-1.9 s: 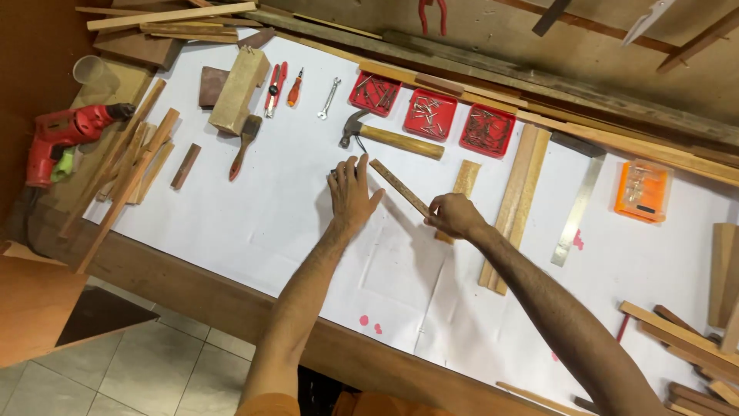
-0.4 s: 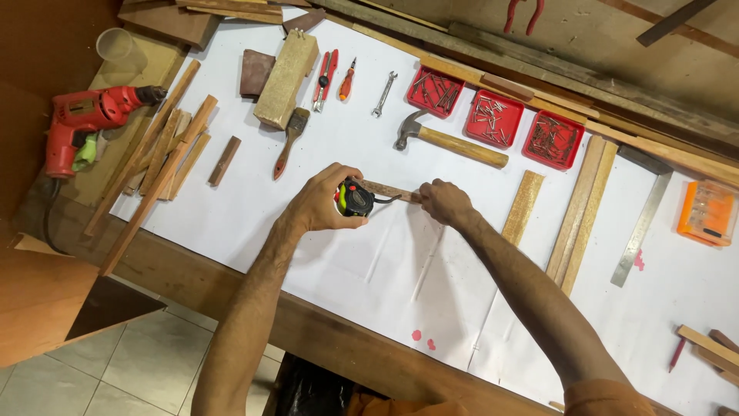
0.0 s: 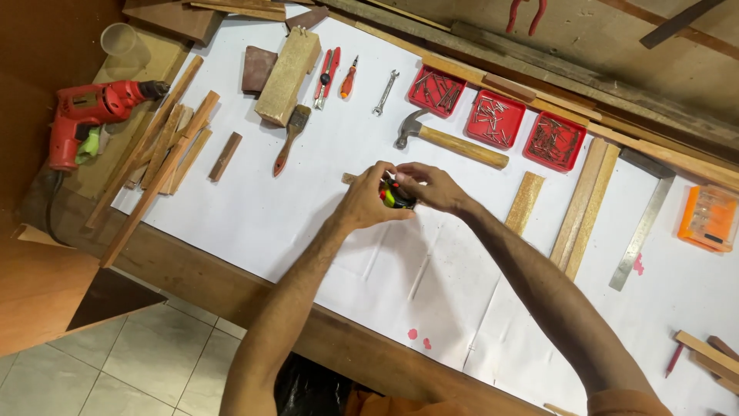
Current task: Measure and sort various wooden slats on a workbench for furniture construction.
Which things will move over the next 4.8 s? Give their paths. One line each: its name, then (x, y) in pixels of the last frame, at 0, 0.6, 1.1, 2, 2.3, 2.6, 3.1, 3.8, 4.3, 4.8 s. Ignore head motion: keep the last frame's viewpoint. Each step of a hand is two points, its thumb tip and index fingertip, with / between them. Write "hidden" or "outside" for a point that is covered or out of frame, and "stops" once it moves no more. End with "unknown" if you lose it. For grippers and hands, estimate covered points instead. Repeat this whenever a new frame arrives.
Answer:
black and green tape measure: (397, 194) (413, 200) (430, 196) (460, 205) (455, 211) (453, 211) (448, 204) (496, 244) (588, 276) (628, 267)
short speckled brown slat: (381, 185) (378, 184) (378, 182) (392, 183) (394, 185) (395, 187) (396, 190) (429, 191) (503, 198) (516, 201)
left hand: (412, 217)/(396, 172) (366, 193)/(364, 185) (351, 160)/(349, 160) (357, 180)/(360, 170) (357, 178)/(360, 170) (356, 178)/(359, 171) (354, 180)/(358, 174) (384, 198)/(386, 187) (471, 228)/(468, 216) (503, 237)/(492, 227)
right hand: (401, 175)/(399, 169) (397, 201)/(393, 189) (413, 185)/(414, 184) (440, 193)/(447, 192) (439, 198)/(446, 196) (439, 197)/(445, 196) (436, 198)/(442, 196) (475, 223)/(467, 218) (554, 255)/(547, 253) (599, 242)/(591, 245)

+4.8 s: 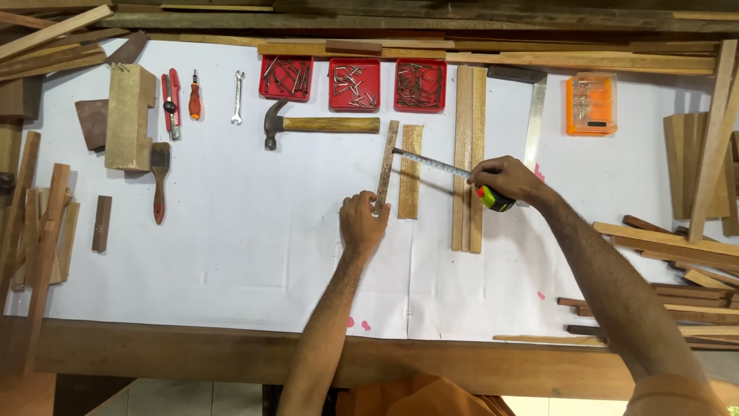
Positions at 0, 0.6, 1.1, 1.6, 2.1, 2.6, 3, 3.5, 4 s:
black and green tape measure: (495, 196) (475, 189) (476, 182) (475, 182) (466, 181) (437, 180) (396, 176) (349, 187) (339, 193)
short speckled brown slat: (387, 168) (402, 171) (402, 172) (401, 169) (398, 165) (396, 163) (319, 182) (287, 192) (324, 176)
left hand: (387, 206)/(375, 200) (403, 197)/(395, 172) (402, 199)/(394, 172) (400, 195)/(393, 169) (398, 189)/(386, 173) (401, 191)/(384, 178) (321, 207)/(316, 203) (296, 209)/(290, 206) (330, 194)/(324, 189)
right hand: (473, 179)/(471, 183) (464, 168)/(460, 172) (467, 161)/(463, 166) (469, 159)/(463, 160) (458, 157)/(453, 165) (424, 156)/(424, 162) (368, 153)/(368, 144) (320, 172)/(330, 166) (340, 186)/(337, 168)

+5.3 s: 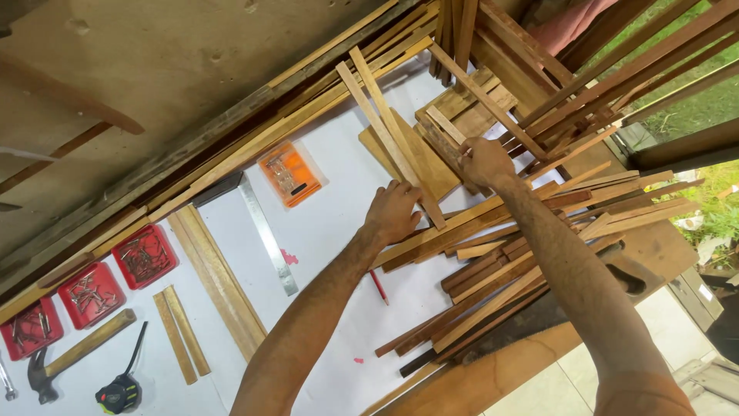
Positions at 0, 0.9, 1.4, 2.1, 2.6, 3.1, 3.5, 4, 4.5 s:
black and green tape measure: (119, 395) (119, 395) (119, 395) (119, 395) (119, 395) (119, 395) (119, 395) (117, 390) (105, 402)
short speckled brown slat: (448, 155) (457, 138) (457, 138) (457, 138) (457, 138) (457, 138) hidden hidden hidden
short smooth brown slat: hidden hidden hidden (424, 125) (292, 206) (190, 328) (118, 399) outside outside
left hand: (418, 216)/(418, 201) (456, 185)/(466, 173) (460, 171)/(467, 162) (434, 164)/(433, 154) (308, 245)/(295, 230) (205, 356)/(195, 344) (139, 408)/(142, 400) outside (84, 409)/(97, 397)
right hand: (458, 160)/(458, 154) (469, 142)/(469, 130) (478, 141)/(475, 131) (437, 135)/(436, 134) (299, 211)/(296, 206) (191, 324)/(197, 316) (139, 383)/(135, 370) (134, 401)/(103, 385) outside/(103, 391)

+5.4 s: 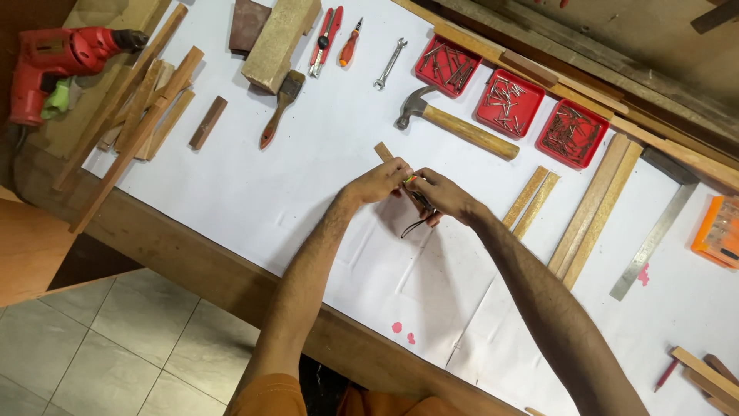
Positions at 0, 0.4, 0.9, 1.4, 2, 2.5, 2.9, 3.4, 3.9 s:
black and green tape measure: (418, 194) (419, 192) (450, 220) (443, 223) (456, 239) (452, 245) (449, 245) (444, 211) (418, 167)
short smooth brown slat: (404, 180) (416, 194) (406, 184) (407, 187) (411, 194) (408, 194) (408, 191) (409, 187) (413, 200)
left hand: (410, 168)/(410, 178) (403, 166)/(404, 170) (383, 135)/(379, 138) (394, 169)/(386, 129) (390, 168)/(388, 148) (389, 170)/(388, 148) (391, 170)/(389, 147) (391, 171)/(390, 147) (398, 177)/(404, 143)
right hand: (412, 179)/(410, 183) (406, 185)/(411, 183) (434, 207)/(435, 211) (428, 205)/(430, 219) (435, 226)/(448, 224) (435, 236)/(450, 235) (436, 238)/(453, 231) (432, 208)/(441, 206) (405, 169)/(420, 154)

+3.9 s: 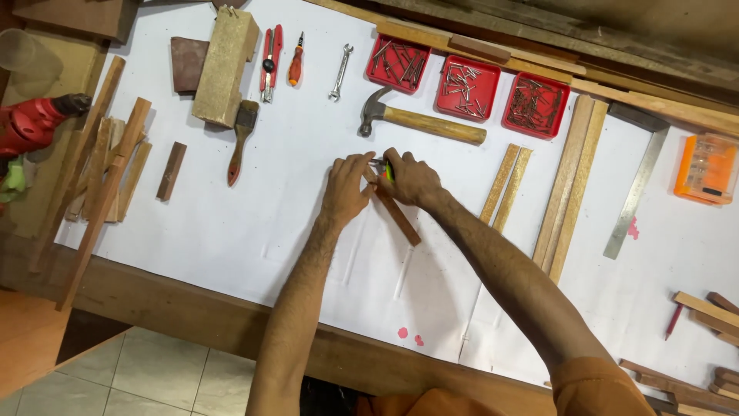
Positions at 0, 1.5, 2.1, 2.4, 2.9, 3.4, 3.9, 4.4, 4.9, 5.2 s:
black and green tape measure: (389, 173) (405, 152) (405, 152) (405, 152) (405, 152) (402, 150) (407, 152) (392, 154) stops
short smooth brown slat: (391, 208) (521, 226) (517, 200) (517, 196) (523, 202) (516, 211) stops
short golden slat: (498, 188) (498, 188) (502, 195) (501, 192) (500, 205) stops
short golden slat: (512, 192) (512, 192) (512, 192) (512, 196) (509, 208) stops
left hand: (372, 187)/(370, 153) (495, 208)/(485, 173) (500, 214)/(493, 178) (501, 214)/(494, 179) (473, 193)/(468, 164) (413, 167)/(397, 138) (424, 172)/(413, 140) (574, 242)/(599, 218) outside outside
right hand: (377, 178)/(389, 159) (532, 201)/(522, 200) (527, 183)/(527, 185) (526, 181)/(529, 182) (524, 184)/(531, 175) (417, 179)/(422, 148) (431, 176)/(435, 140) (615, 237)/(623, 200) outside outside

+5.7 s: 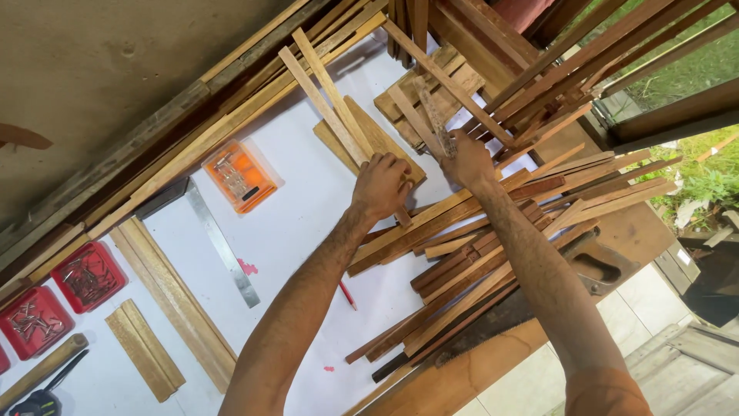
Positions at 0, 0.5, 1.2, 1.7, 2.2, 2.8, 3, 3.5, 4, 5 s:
short speckled brown slat: (436, 124) (436, 113) (429, 129) (473, 136) (473, 136) (473, 136) (470, 141) (462, 147) (455, 156) (456, 143)
short pale slat: (417, 122) (423, 114) (421, 129) (465, 135) stops
short light tan slat: (451, 245) (451, 245) (451, 245) (451, 218) (451, 186) (470, 136) (463, 137) (459, 131) (462, 134) (463, 127)
long light wooden slat: (445, 208) (445, 208) (426, 209) (432, 222) (448, 220) stops
left hand: (409, 185)/(406, 174) (414, 195)/(409, 181) (432, 218)/(428, 192) (441, 236)/(440, 224) (434, 179)/(434, 175) (423, 130)/(419, 102) (430, 124)/(425, 99) (428, 124)/(428, 100) (431, 112)/(438, 92) (426, 130)/(434, 107)
right hand: (442, 160)/(453, 136) (445, 155)/(455, 134) (449, 170)/(452, 152) (461, 192)/(465, 172) (478, 188)/(477, 181) (498, 157)/(497, 158) (489, 156)/(491, 155) (482, 161)/(481, 157) (466, 172)/(476, 164) (470, 161)/(482, 139)

